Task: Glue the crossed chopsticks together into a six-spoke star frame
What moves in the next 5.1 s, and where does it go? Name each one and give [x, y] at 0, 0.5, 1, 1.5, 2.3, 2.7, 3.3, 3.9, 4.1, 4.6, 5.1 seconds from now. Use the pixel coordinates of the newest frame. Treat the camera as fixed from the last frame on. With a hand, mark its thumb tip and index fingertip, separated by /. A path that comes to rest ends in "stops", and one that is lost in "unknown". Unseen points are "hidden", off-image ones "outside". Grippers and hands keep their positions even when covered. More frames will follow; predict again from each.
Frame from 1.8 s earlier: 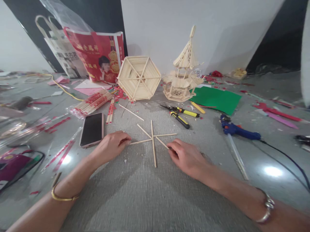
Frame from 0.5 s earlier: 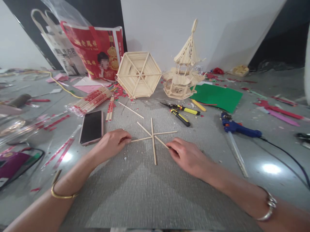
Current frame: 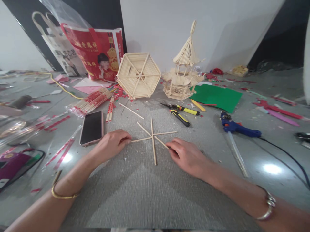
left hand: [129, 139]/[132, 142] [129, 139]/[131, 141] [129, 139]/[131, 142] [128, 136]/[130, 138] [131, 125]/[135, 123] [133, 125]/[136, 123] [135, 124]/[137, 123] [132, 122]/[137, 122] [132, 122]/[137, 122] [134, 122]/[138, 123] [134, 123]/[137, 123]
right hand: [171, 149]/[166, 151] [170, 150]/[166, 151] [170, 149]/[166, 150] [182, 139]/[176, 137] [167, 132]/[164, 135] [167, 132]/[163, 135] [166, 133]/[163, 135] [180, 128]/[176, 130] [178, 130]/[174, 131] stops

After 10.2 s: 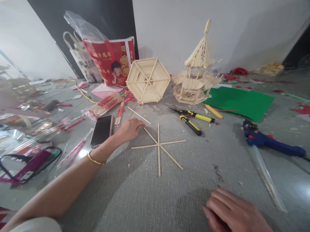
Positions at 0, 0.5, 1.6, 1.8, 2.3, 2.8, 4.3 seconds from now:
left hand: [138, 126]/[145, 127] [138, 127]/[144, 127] [138, 127]/[144, 127] [136, 129]/[140, 130] [132, 143]/[135, 145] [133, 144]/[136, 148] [140, 127]/[145, 128]

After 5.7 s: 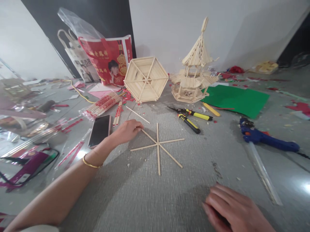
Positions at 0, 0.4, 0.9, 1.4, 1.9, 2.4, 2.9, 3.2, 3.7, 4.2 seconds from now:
left hand: [139, 128]/[143, 129] [131, 124]/[137, 125] [127, 129]/[134, 129] [124, 137]/[131, 136] [121, 143]/[130, 141] [123, 145]/[130, 145] [125, 143]/[131, 144] stops

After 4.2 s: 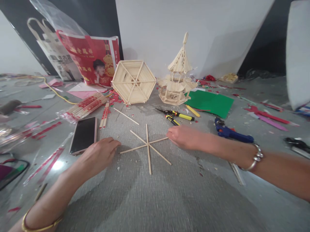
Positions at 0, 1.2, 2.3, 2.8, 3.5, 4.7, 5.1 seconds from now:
right hand: [172, 137]/[173, 141] [171, 163]/[174, 163] [172, 161]/[174, 164] [175, 163]/[177, 163] [189, 171]/[186, 172] [177, 142]/[176, 145] [174, 139]/[172, 142]

